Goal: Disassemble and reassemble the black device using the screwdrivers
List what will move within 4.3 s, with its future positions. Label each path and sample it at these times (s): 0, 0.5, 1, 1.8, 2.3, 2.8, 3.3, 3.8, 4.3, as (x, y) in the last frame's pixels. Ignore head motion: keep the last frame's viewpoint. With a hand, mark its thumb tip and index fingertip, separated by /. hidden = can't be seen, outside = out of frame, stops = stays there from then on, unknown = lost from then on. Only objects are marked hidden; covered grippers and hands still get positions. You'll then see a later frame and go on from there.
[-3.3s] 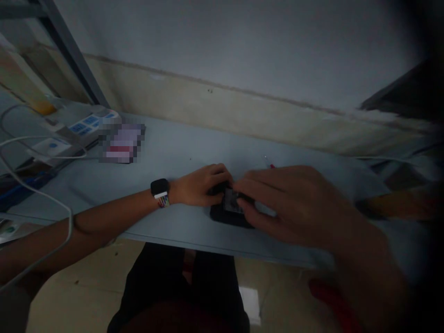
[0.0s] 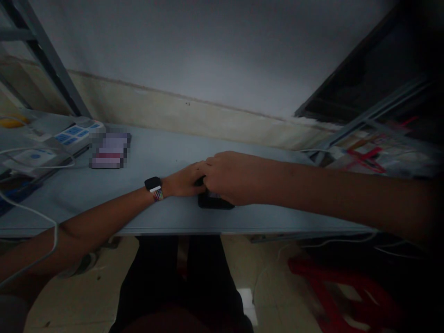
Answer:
black and yellow screwdriver: hidden hidden hidden hidden hidden hidden (230, 165) (234, 153) (239, 168)
right hand: (215, 186)/(217, 190) (217, 186)/(221, 190) (210, 189)/(211, 198) (211, 184)/(208, 188) (207, 183)/(209, 186) (212, 178)/(211, 184) (238, 162)/(232, 163) (239, 156)/(244, 152) (242, 156)/(240, 158)

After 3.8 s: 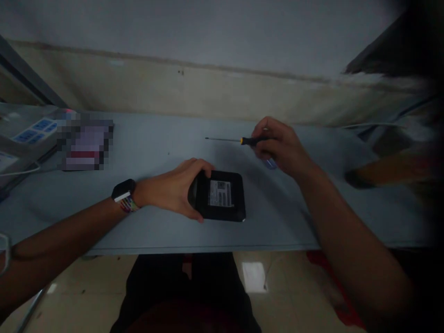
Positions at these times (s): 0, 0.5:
black and yellow screwdriver: (244, 141) (250, 165)
right hand: (252, 144)/(259, 137) (255, 147)/(253, 149)

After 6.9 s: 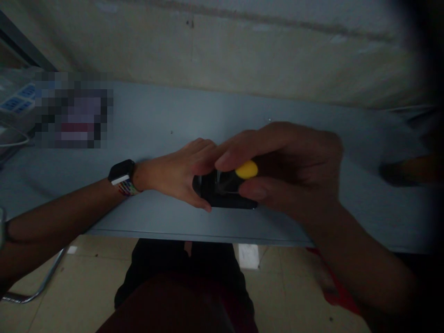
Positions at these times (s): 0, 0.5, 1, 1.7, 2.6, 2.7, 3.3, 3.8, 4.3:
black and yellow screwdriver: hidden (242, 171) (235, 165) (255, 153) (261, 131) (264, 128) (287, 123) (275, 127) (273, 130)
tiny dark screw: hidden hidden hidden hidden (215, 178) (215, 178) (205, 149) (168, 124) (170, 131)
left hand: (217, 213)/(221, 171) (215, 208)/(219, 173) (212, 215)/(222, 174) (208, 215)/(222, 173) (215, 181)/(213, 177) (214, 182)/(213, 177) (206, 151)/(206, 150) (167, 128)/(167, 126) (170, 134)/(171, 129)

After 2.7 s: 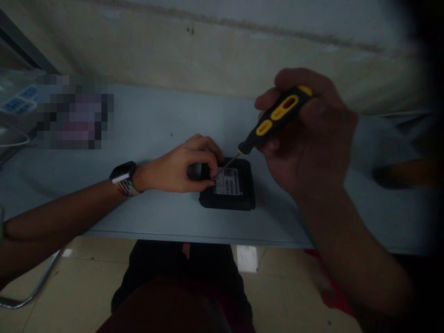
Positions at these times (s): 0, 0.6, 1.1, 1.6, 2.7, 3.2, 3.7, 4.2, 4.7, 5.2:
black and yellow screwdriver: (261, 132) (283, 128) (272, 131) (270, 134) (290, 146) (283, 166) (284, 172) (279, 169) (283, 178) (290, 180)
tiny dark screw: (214, 179) (204, 152) (168, 127) (171, 134) stops
left hand: (213, 183)/(212, 179) (205, 153)/(206, 152) (167, 130)/(167, 129) (170, 136)/(171, 132) (186, 138)/(187, 136) (214, 211)/(241, 190) (213, 205)/(237, 186) stops
right hand: (294, 93)/(282, 80) (330, 80)/(321, 70) (308, 90)/(297, 83) (309, 91)/(295, 86) (353, 88)/(314, 95) (328, 135)/(282, 139) (321, 165)/(283, 162) (298, 160)/(304, 137) (329, 169)/(291, 167) (328, 185)/(307, 159)

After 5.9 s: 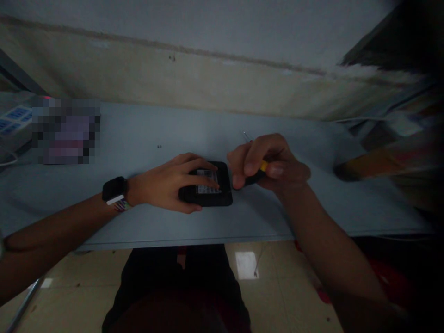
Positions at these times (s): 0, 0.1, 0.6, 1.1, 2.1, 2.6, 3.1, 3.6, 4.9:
black and yellow screwdriver: (250, 178) (250, 178) (254, 172) (249, 174) (246, 171) (245, 175) (246, 168) (246, 177) (233, 183)
right hand: (275, 176)/(252, 177) (278, 172)/(250, 180) (273, 146)/(273, 185) (268, 178)/(251, 163) (259, 167)/(244, 161) (260, 158)/(241, 178) (251, 160)/(247, 160) (258, 170)/(240, 176) (241, 179)/(233, 182)

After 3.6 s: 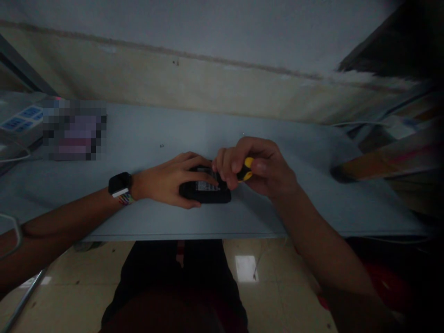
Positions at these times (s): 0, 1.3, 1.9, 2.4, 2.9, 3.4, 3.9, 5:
black and yellow screwdriver: (241, 172) (230, 179) (235, 178) (243, 174) (263, 166) (280, 173) (280, 182) (236, 166)
right hand: (252, 165)/(237, 171) (238, 175)/(231, 178) (255, 167)/(238, 174) (272, 159)/(241, 168) (274, 169)/(266, 173) (297, 173)/(295, 165) (276, 185)/(282, 170) (224, 176)/(213, 160)

